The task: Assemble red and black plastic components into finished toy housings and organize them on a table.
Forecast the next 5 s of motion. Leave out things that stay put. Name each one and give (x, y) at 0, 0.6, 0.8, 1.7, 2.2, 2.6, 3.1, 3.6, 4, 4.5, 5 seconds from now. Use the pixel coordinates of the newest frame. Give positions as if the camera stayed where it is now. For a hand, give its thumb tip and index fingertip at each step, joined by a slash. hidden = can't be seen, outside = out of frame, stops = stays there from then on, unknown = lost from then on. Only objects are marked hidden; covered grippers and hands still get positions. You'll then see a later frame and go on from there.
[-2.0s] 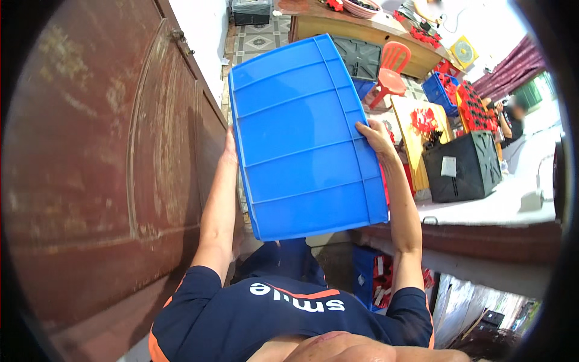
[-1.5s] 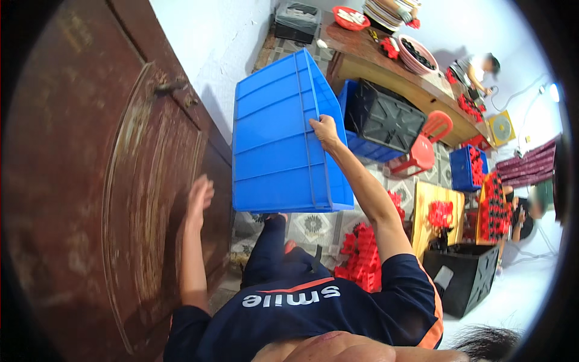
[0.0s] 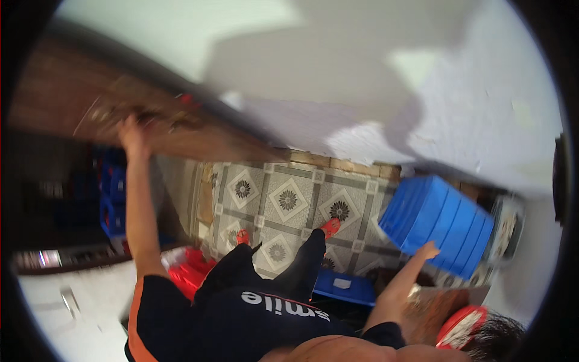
empty blue plastic crate: (436, 226) (412, 243) stops
brown wooden door: (140, 113) (124, 147) (100, 192) (103, 237) (137, 279) stops
black plastic crate of parts: (312, 331) (312, 331) (312, 331) (312, 331) (312, 331) (318, 329) (318, 331) (317, 324) (320, 322) (314, 339) (314, 339)
left hand: (138, 114)/(137, 111) (160, 195)/(157, 190) (137, 232)/(134, 225) (281, 290)/(287, 290) (284, 293)/(292, 294) (289, 294)/(295, 288) (343, 292)/(347, 276) (337, 289)/(353, 282) (349, 264)/(361, 261) (361, 295)/(382, 289) (340, 319)/(350, 319)
right hand: (438, 238)/(439, 242) (222, 156)/(219, 153) (198, 197)/(197, 196) (111, 226)/(115, 230) (101, 219)/(104, 207) (206, 292)/(207, 289) (311, 350)/(309, 345) (302, 346)/(303, 346) (313, 337)/(316, 339) (250, 323)/(253, 327) (220, 300)/(220, 307)

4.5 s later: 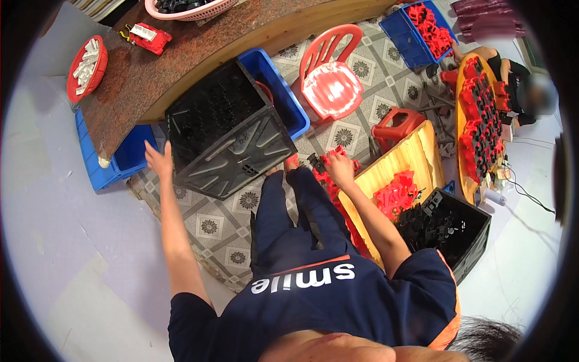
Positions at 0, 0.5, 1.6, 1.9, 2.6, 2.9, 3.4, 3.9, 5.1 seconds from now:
row of five red-and-black housings: hidden hidden hidden hidden hidden (492, 93) (492, 93) (481, 91) (492, 90)
left hand: (169, 142)/(146, 138) (220, 105)/(212, 95) (193, 179)/(189, 166) (190, 174)/(181, 151) (350, 114)/(359, 102) (372, 111)/(382, 106) (453, 66)/(450, 47) (458, 82)/(461, 63) (453, 90)/(443, 74)
right hand: (326, 168)/(330, 159) (341, 205)/(355, 193) (326, 205)/(336, 189) (325, 205)/(330, 194) (312, 178)/(311, 176) (316, 172)/(315, 173) (460, 111)/(466, 117) (466, 104)/(473, 109) (461, 118)/(468, 123)

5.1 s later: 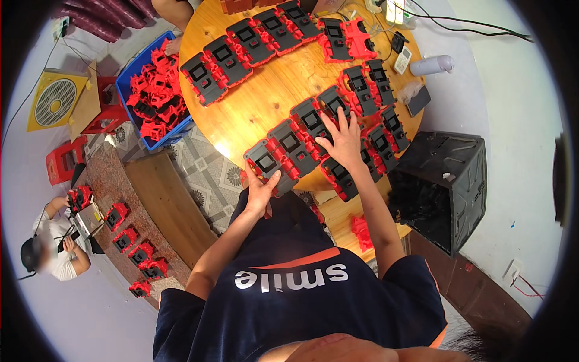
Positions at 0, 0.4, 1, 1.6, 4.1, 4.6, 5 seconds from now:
row of four red-and-black housings: (301, 138) (286, 97) (293, 83) stops
row of four red-and-black housings: (371, 154) (371, 154) (362, 146) (321, 160) hidden hidden hidden
left hand: (277, 172)/(248, 158) (261, 124)/(234, 113) (332, 179)/(311, 172) (290, 191)/(282, 183) (167, 170)/(157, 165) (183, 190)/(182, 195) (171, 180)/(168, 185)
right hand: (316, 138)/(324, 114) (303, 97)/(308, 75) (388, 139)/(408, 128) (345, 156)/(363, 137) (97, 103)/(100, 98) (55, 57)/(64, 48) (52, 65)/(60, 61)

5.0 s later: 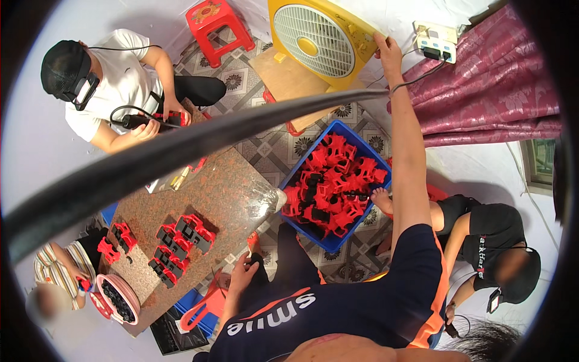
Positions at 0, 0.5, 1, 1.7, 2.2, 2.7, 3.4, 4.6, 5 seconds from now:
yellow box fan: (318, 41) (322, 43) (321, 46) (313, 44) (333, 60) stops
thin plywood board: (299, 89) (299, 89) (300, 88) (302, 89) (309, 95) (309, 95) (309, 95) hidden hidden
left hand: (257, 265)/(247, 251) (297, 185)/(287, 165) (291, 115)/(275, 112) (304, 121)/(285, 114) (279, 255)/(278, 243) (229, 281)/(223, 280) (253, 293)/(258, 289) (288, 295)/(296, 292) (281, 345)/(296, 346)
right hand: (376, 33)/(374, 39) (375, 37)/(380, 41) (375, 27)/(381, 31) (360, 28)/(376, 31) (324, 184)/(329, 180) (231, 284)/(238, 279) (245, 311)/(251, 309) (266, 324)/(271, 331) (277, 346)/(277, 354)

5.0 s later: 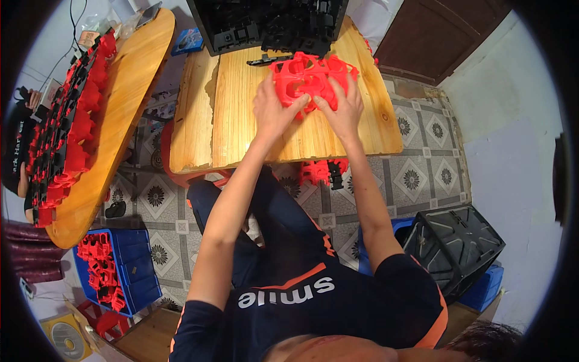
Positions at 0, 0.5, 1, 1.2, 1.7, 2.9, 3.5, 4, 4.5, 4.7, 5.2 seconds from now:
red plastic toy shell: (297, 83) (241, 157) (215, 181) (217, 185) (214, 181) (228, 185) (155, 28) (132, 35) stops
black plastic chassis plate: (270, 61) (270, 61) (236, 59) (243, 104) (241, 108) (220, 187) (147, 16) hidden hidden hidden hidden
red plastic toy shell: hidden (334, 86) (334, 86) (334, 86) (334, 86) (334, 86) (334, 86) (326, 76) (318, 66) (288, 76) (237, 116)
black plastic chassis plate: hidden hidden hidden hidden hidden hidden hidden hidden hidden (294, 50) (263, 70)
left hand: (300, 98)/(270, 77) (237, 157)/(211, 138) (192, 180)/(198, 166) (197, 183)/(194, 172) (198, 179)/(187, 173) (218, 165)/(202, 151) (184, 162)/(164, 149) (228, 181)/(209, 161) (303, 94)/(291, 83) (271, 87)/(280, 84) (214, 110)/(223, 106)
right hand: (317, 100)/(334, 78) (246, 152)/(244, 135) (251, 59)/(247, 52) (263, 121)/(254, 118) (248, 115)/(249, 105) (217, 149)/(213, 129) (180, 1)/(187, 4) outside (330, 103)/(333, 83) (313, 110)/(319, 89) (257, 79)/(257, 60)

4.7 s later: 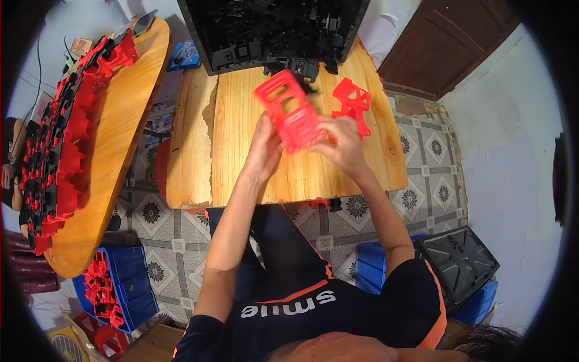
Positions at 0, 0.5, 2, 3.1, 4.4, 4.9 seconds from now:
red plastic toy shell: (289, 110) (233, 152) (234, 201) (128, 60) (110, 82) hidden
black plastic chassis plate: (294, 74) (260, 95) (239, 189) hidden hidden hidden
red plastic toy shell: (352, 106) (352, 106) (352, 106) (353, 88) (205, 174) (224, 175)
black plastic chassis plate: hidden (291, 66) (291, 66) (291, 66) (296, 100) (270, 149)
left hand: (269, 116)/(278, 111) (208, 143)/(218, 135) (220, 182)/(195, 162) (161, 61)/(132, 38) (194, 173)/(203, 154) (215, 175)/(202, 165)
right hand: (314, 141)/(321, 120) (253, 105)/(253, 84) (220, 161)/(218, 136) (325, 96)/(348, 77) (301, 87)/(290, 79) (284, 160)/(291, 149)

